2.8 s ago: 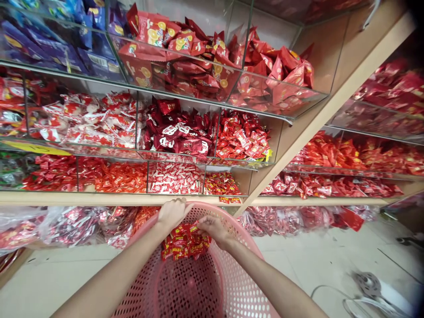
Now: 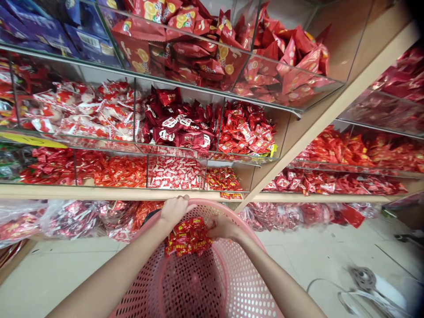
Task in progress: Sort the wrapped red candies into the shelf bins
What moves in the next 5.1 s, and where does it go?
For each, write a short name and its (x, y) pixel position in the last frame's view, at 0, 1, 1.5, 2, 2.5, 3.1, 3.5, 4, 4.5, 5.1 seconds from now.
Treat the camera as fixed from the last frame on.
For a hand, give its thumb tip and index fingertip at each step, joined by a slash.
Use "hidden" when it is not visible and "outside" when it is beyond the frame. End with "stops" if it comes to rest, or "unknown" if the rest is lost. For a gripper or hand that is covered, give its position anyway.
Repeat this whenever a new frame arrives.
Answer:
small red and gold candy: hidden hidden hidden hidden hidden (207, 193) (198, 221) hidden hidden hidden
right hand: (209, 236)/(211, 234) (204, 234)/(209, 232) (206, 228)/(211, 230) (213, 186)/(212, 178) (209, 184)/(207, 182) (208, 198)/(209, 195) (204, 228)/(205, 227) (202, 232)/(197, 225) (214, 185)/(214, 185) (206, 187)/(204, 183)

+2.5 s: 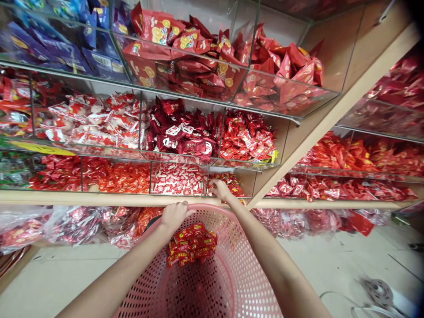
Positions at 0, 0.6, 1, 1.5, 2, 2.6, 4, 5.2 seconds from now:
small red and gold candy: hidden (210, 199) (201, 227) hidden hidden hidden hidden hidden
small red and gold candy: hidden hidden hidden hidden hidden hidden (207, 221) (195, 228)
right hand: (211, 190)/(209, 187) (210, 204)/(211, 201) (206, 234)/(207, 233) (205, 239)/(199, 231) (216, 190)/(216, 191) (209, 192)/(207, 189) (206, 224)/(207, 225) (197, 224)/(196, 225)

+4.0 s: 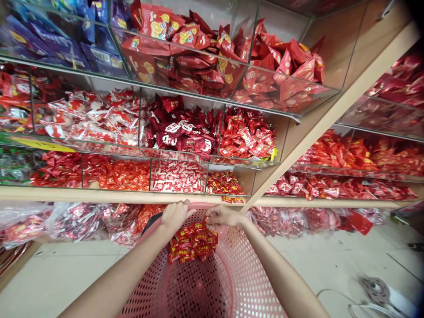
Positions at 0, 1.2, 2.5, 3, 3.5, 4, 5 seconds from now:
small red and gold candy: (206, 218) (194, 225) (208, 206) (203, 212) (201, 213) (190, 236) hidden
left hand: (195, 209)/(186, 205) (195, 209)/(187, 204) (205, 205)/(204, 203) (204, 212)/(201, 215) (200, 207)/(198, 212) (187, 202)/(184, 206) (187, 203)/(184, 205)
right hand: (205, 221)/(206, 222) (197, 221)/(196, 222) (209, 204)/(210, 204) (203, 210)/(202, 210) (203, 215)/(202, 213) (190, 239)/(194, 236) (192, 221)/(196, 228)

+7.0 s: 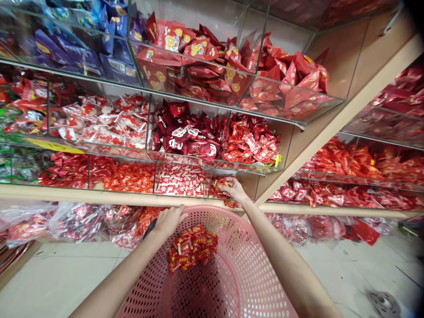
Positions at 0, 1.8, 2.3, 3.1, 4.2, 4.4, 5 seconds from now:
small red and gold candy: (223, 184) (214, 232) (214, 234) (226, 257) (226, 250) stops
left hand: (187, 214)/(183, 211) (196, 225)/(197, 223) (190, 229)/(193, 231) (196, 215)/(200, 201) (183, 215)/(191, 204) (182, 215)/(191, 205) (186, 217)/(192, 205)
right hand: (219, 185)/(225, 181) (213, 238)/(216, 234) (214, 239)/(214, 235) (227, 258)/(220, 246) (236, 194)/(233, 191) (234, 190)/(233, 186) (221, 217)/(219, 209)

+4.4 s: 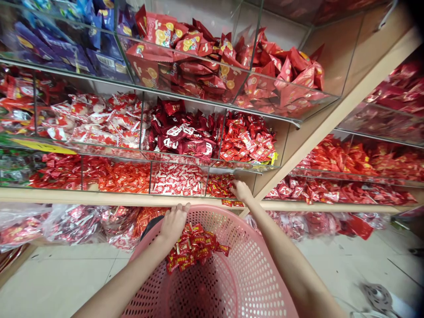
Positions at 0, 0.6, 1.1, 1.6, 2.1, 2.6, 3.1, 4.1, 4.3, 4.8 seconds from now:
small red and gold candy: hidden (217, 212) (213, 229) hidden hidden hidden hidden hidden hidden hidden
small red and gold candy: hidden hidden hidden hidden hidden hidden (223, 191) (208, 220) (211, 223) (211, 225)
right hand: (231, 189)/(230, 185) (218, 217)/(216, 208) (213, 235)/(211, 233) (213, 231)/(209, 230) (221, 190)/(224, 189) (218, 195)/(222, 193) (224, 194)/(223, 193) (212, 223)/(208, 218) (210, 228)/(207, 223) (212, 227)/(208, 225)

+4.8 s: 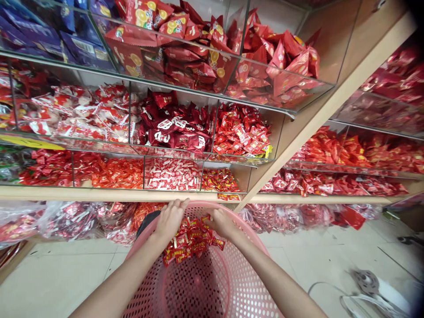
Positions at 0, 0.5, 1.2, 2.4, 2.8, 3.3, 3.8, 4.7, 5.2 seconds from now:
pink perforated plastic basket: (199, 268) (199, 268) (200, 266) (200, 248) (200, 251) (201, 254) (200, 254) (199, 260) (199, 261)
small red and gold candy: hidden hidden hidden hidden hidden hidden (210, 182) (202, 216) (197, 222)
right hand: (207, 221)/(203, 219) (208, 225)/(203, 220) (209, 204)/(212, 204) (210, 175)/(214, 172) (207, 186)/(210, 177) (205, 186)/(205, 183) (206, 179)/(207, 179) (202, 215)/(205, 214) (195, 225)/(203, 227)

